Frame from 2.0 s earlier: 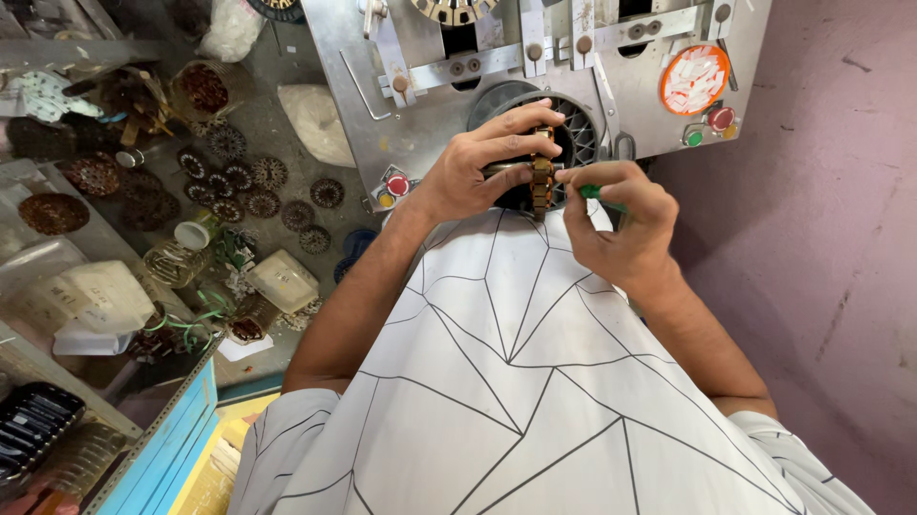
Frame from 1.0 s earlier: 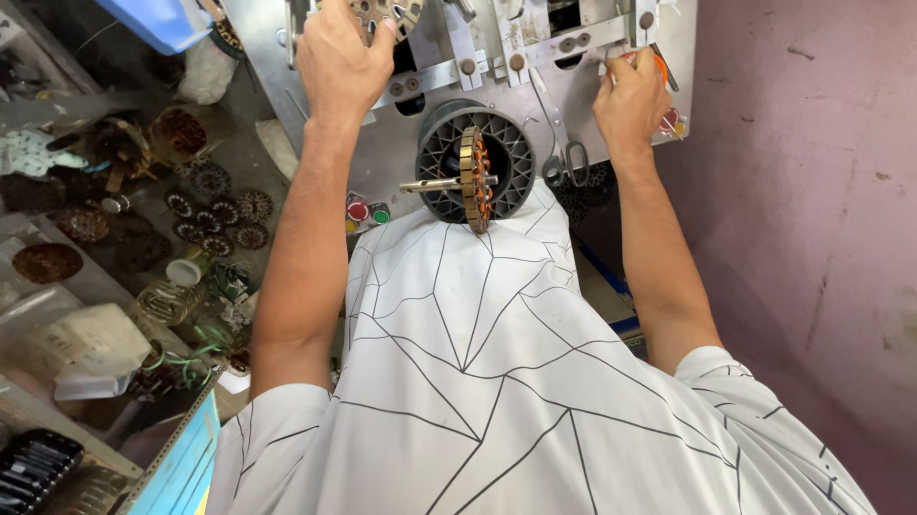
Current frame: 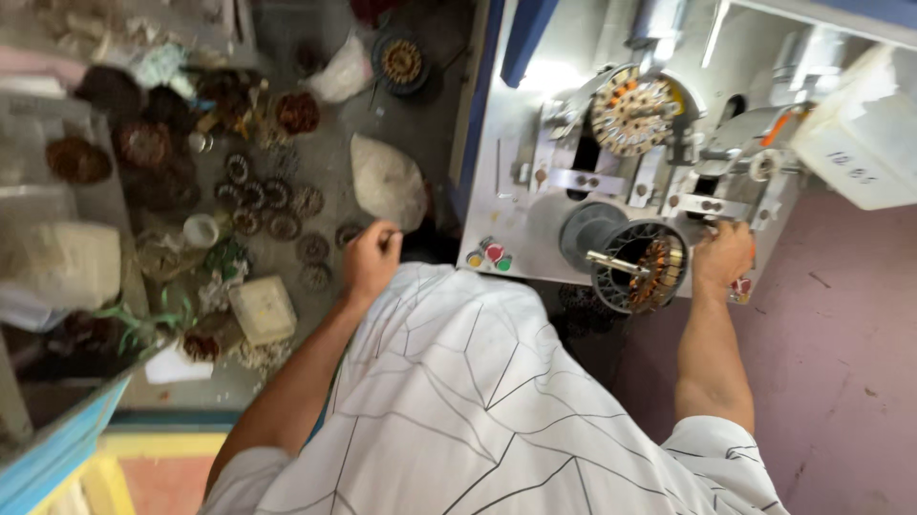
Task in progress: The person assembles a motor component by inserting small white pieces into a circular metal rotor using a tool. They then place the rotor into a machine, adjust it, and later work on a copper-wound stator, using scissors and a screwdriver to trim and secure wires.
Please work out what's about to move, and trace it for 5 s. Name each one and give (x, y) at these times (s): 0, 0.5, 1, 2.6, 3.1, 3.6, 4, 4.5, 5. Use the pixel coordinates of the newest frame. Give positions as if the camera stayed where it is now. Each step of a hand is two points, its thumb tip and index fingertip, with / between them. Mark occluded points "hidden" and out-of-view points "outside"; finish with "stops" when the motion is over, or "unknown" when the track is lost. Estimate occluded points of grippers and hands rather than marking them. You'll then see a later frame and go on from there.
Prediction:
green-handled screwdriver: hidden hidden hidden hidden hidden hidden outside (844, 283) (788, 359)
small white insulation strip: hidden hidden hidden hidden hidden outside outside (811, 195) hidden
left hand: (399, 234)/(396, 227) (352, 228)/(348, 222) (383, 137)/(380, 128) unknown
right hand: (704, 231)/(713, 222) (695, 220)/(702, 217) (742, 200)/(745, 193) unknown

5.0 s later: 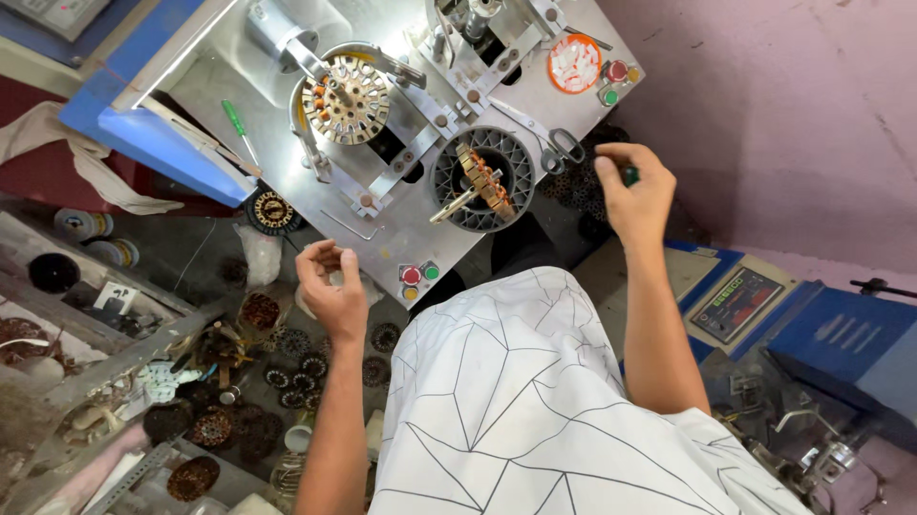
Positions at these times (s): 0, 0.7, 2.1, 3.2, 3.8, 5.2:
copper-wound stator with shaft: (484, 183) (484, 183) (484, 183) (512, 202) (519, 202) (517, 193)
green-handled screwdriver: (629, 175) hidden (521, 247) (508, 245) (509, 210) (519, 195)
left hand: (347, 252)/(330, 243) (397, 250)/(380, 245) (471, 256)/(462, 249) (455, 234)/(453, 209) (455, 237)/(453, 211) (453, 238)/(455, 196)
right hand: (603, 160)/(606, 149) (524, 91)/(531, 90) (486, 235)/(479, 231) (475, 230)/(466, 225) (476, 228)/(473, 221) (498, 210)/(491, 185)

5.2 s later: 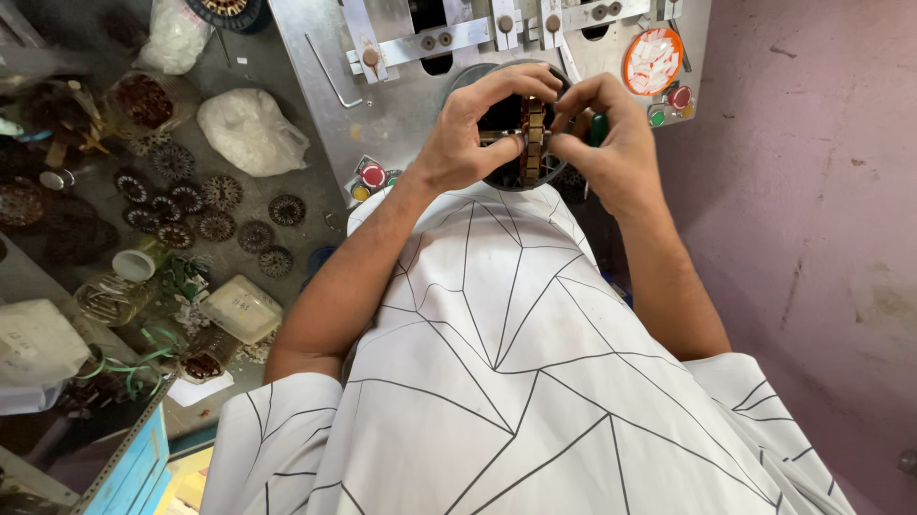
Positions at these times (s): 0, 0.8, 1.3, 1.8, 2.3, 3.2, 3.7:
copper-wound stator with shaft: (533, 136) (557, 125) (552, 129) (559, 121) stops
green-handled screwdriver: (596, 134) (612, 183) (618, 169) (606, 129) (613, 149) (629, 110) (602, 113)
left hand: (514, 144)/(550, 98) (542, 145)/(577, 92) (546, 141)/(562, 107) (546, 132)/(566, 98) (557, 123)/(572, 93) (554, 134)/(572, 102) (552, 135)/(570, 103)
right hand: (563, 140)/(574, 107) (583, 172)/(653, 174) (590, 160)/(641, 188) (586, 133)/(624, 144) (585, 141)/(644, 138) (612, 110)/(677, 74) (598, 114)/(637, 76)

